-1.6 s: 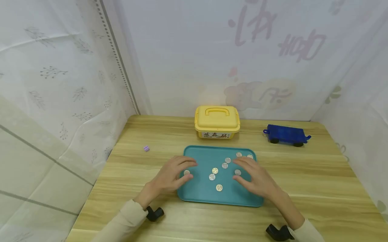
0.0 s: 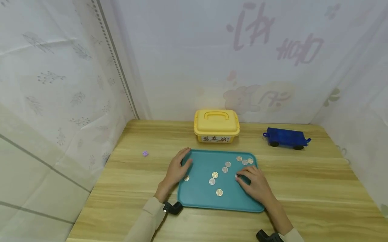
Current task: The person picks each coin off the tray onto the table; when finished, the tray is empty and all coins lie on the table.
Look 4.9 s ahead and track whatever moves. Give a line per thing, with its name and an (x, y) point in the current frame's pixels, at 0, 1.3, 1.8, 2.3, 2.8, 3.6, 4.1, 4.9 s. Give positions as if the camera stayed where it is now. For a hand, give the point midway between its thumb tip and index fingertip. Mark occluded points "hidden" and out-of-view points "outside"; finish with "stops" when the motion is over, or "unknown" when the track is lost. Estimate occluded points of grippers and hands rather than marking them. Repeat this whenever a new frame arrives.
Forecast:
silver coin: (237, 177) (238, 175) (241, 171) (253, 166) (269, 161) stops
right hand: (233, 179) (233, 178) (237, 173) (249, 166) (265, 161) (263, 163) (265, 162) (231, 177)

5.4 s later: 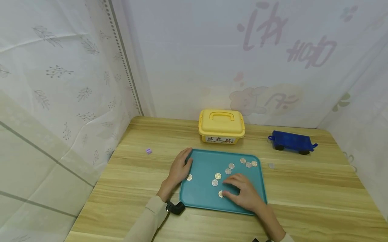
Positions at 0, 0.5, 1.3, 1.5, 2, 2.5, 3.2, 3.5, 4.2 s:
gold coin: (221, 194) (222, 192) (222, 191) (222, 191) (222, 187) (223, 186) (237, 177) (249, 170) (274, 164)
right hand: (218, 190) (214, 193) (216, 194) (216, 194) (215, 191) (216, 190) (232, 180) (244, 172) (270, 164)

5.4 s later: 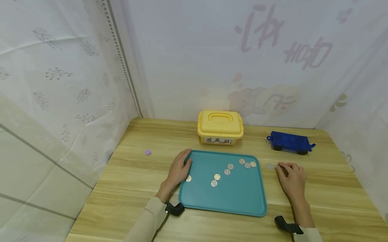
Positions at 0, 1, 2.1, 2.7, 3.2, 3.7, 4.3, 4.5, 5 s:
right hand: (276, 167) (279, 166) (257, 167) (245, 167) (244, 168) (243, 169) stops

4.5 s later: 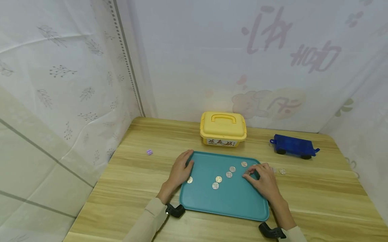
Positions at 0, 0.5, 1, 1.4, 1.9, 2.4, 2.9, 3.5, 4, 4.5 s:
silver coin: (247, 173) (248, 171) (256, 166) (262, 164) (276, 165) (290, 168) (289, 171) (289, 172) hidden hidden
right hand: (243, 176) (244, 174) (255, 167) (260, 166) (275, 165) (289, 169) (288, 172) (290, 171) (284, 170) (266, 169)

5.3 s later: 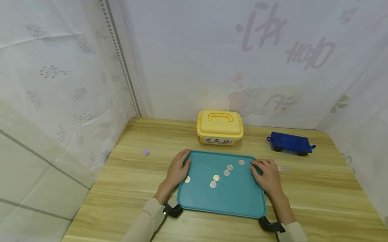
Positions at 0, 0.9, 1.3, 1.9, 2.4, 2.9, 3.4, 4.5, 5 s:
gold coin: (252, 165) (250, 167) (250, 166) (252, 165) (265, 161) (286, 164) (295, 169) stops
right hand: (248, 166) (247, 168) (246, 167) (248, 167) (262, 163) (283, 166) (297, 170) (299, 168) (281, 160)

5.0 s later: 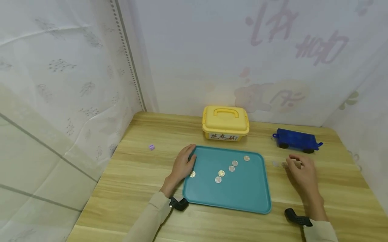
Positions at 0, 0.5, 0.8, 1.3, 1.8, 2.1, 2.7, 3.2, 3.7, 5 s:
gold coin: (247, 159) (247, 159) (247, 159) (247, 159) (245, 157) (245, 158) (244, 158) (243, 158) (242, 159) (288, 160)
right hand: (286, 157) (262, 157) (253, 158) (244, 159) (241, 157) (242, 157) (239, 158) (238, 158) (239, 159) (286, 161)

